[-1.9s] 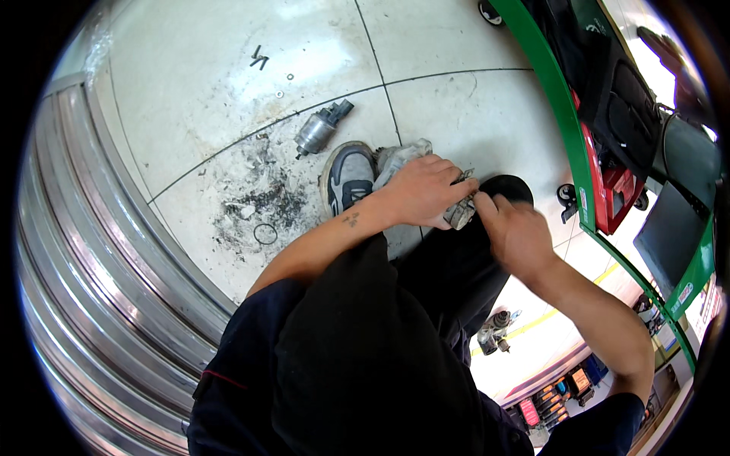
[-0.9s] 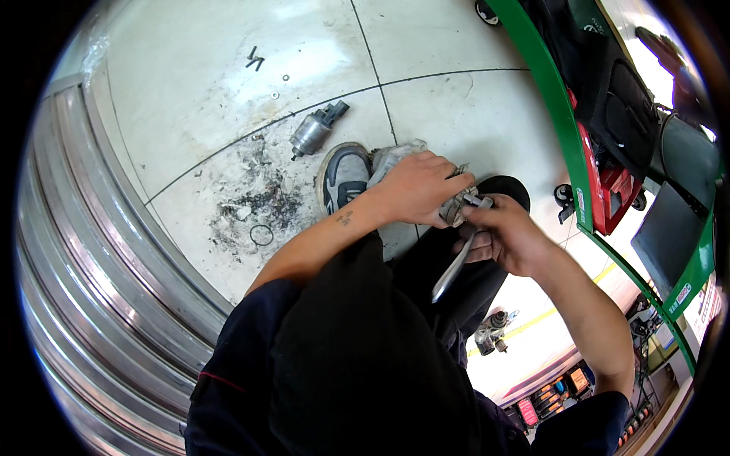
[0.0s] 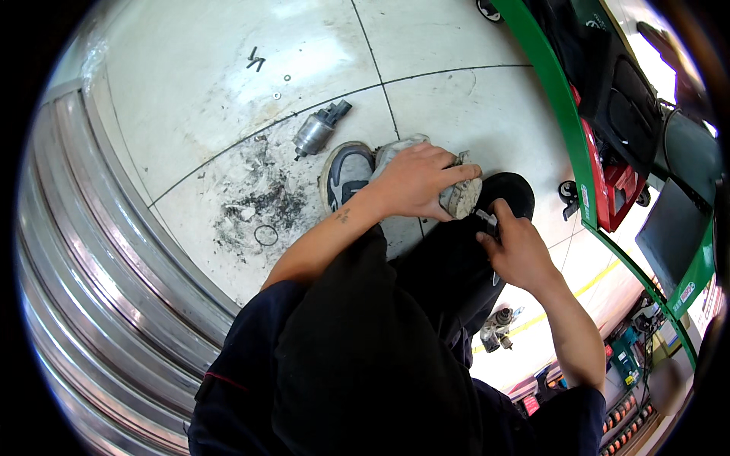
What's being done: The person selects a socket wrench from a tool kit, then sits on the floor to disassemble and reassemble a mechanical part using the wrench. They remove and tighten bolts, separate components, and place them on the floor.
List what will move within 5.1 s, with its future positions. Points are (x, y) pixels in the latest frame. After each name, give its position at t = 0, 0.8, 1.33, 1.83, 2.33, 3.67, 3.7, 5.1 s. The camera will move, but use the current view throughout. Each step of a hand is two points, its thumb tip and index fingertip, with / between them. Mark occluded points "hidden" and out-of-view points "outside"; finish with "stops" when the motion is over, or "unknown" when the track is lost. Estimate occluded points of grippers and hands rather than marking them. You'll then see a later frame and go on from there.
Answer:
grey metal starter motor: (440, 182) (439, 181) (437, 170) (438, 155) (427, 151) (439, 166) (439, 166) (439, 152)
ratchet socket wrench: (494, 245) (468, 258) (479, 240) (493, 223) (474, 166) (503, 223) (500, 216) (493, 135)
left hand: (444, 215)/(476, 172) (449, 216)/(472, 171) (447, 197)/(463, 148) (451, 181)/(462, 129) (440, 164)/(476, 141) (452, 194)/(474, 142) (452, 193)/(473, 140) (463, 182)/(459, 126)
right hand: (483, 238)/(494, 216) (470, 218)/(469, 217) (473, 200)/(487, 186) (476, 181)/(488, 161) (478, 167)/(477, 152) (478, 192)/(489, 188) (481, 191)/(494, 187) (486, 148)/(485, 164)

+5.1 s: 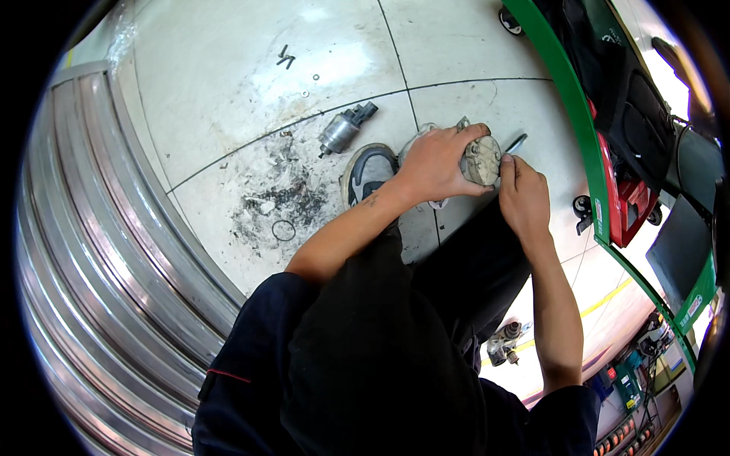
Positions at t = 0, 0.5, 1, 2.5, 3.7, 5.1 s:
right hand: (505, 156)/(504, 173) (501, 166)/(509, 169) (507, 163)/(508, 181) (505, 170)/(506, 183) (510, 177)/(515, 171) (511, 174)/(519, 177)

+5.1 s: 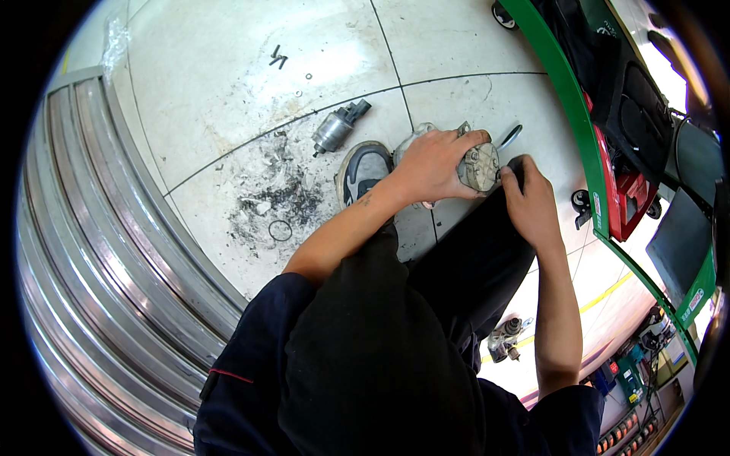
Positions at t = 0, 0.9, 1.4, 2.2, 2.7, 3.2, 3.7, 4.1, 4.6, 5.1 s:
right hand: (507, 169)/(515, 172) (508, 171)/(514, 173) (506, 184)/(512, 178) (503, 182)/(509, 177) (504, 177)/(510, 170) (501, 190)/(508, 178) (500, 184)/(505, 171) (501, 182)/(505, 183) (504, 192)/(510, 187) (506, 188)/(513, 182)

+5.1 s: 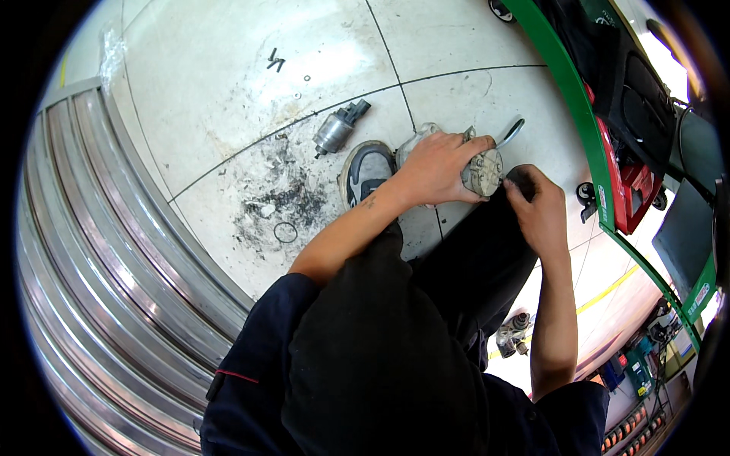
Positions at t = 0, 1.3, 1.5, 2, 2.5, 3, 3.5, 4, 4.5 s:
long thin bolt: (504, 179) (556, 180) (515, 170) (356, 109) stops
right hand: (509, 183)/(516, 178) (601, 171)/(586, 173) (522, 149)/(525, 160) (480, 154)/(486, 165) (475, 157)/(484, 152) (485, 159)/(493, 168) (480, 161)/(488, 155) (480, 160)/(487, 160) (480, 161)/(492, 163)

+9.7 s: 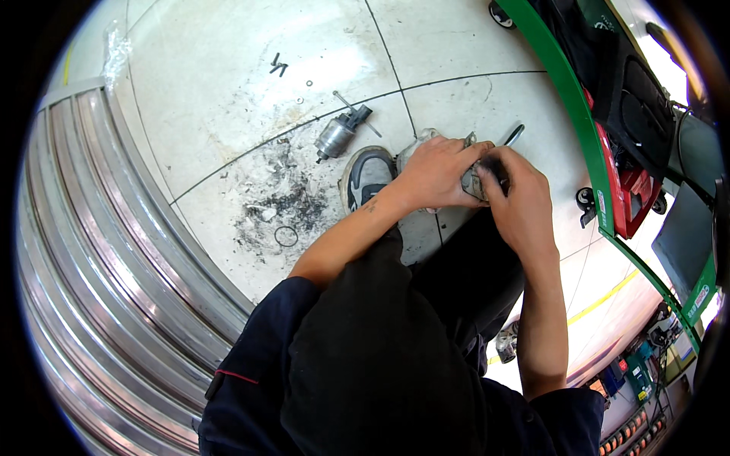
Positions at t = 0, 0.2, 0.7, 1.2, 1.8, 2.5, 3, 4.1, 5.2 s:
grey metal starter motor: (459, 172) (459, 172) (462, 171) (461, 172) (458, 181) (457, 173) (452, 172) (432, 187) (432, 169)
long thin bolt: hidden hidden (511, 167) (532, 140) (399, 78) stops
left hand: (477, 200)/(485, 145) (478, 199)/(486, 146) (480, 202)/(488, 149) (477, 203)/(486, 150) (471, 212)/(487, 161) (465, 193)/(482, 151) (450, 209)/(448, 132) (385, 206)/(434, 153) (410, 199)/(400, 142)
right hand: (483, 176)/(488, 159) (483, 170)/(491, 159) (543, 167)/(546, 158) (571, 142)/(567, 135) (499, 149)/(494, 146) (446, 191)/(485, 144) (452, 190)/(481, 159) (454, 222)/(456, 178) (455, 186)/(467, 145)

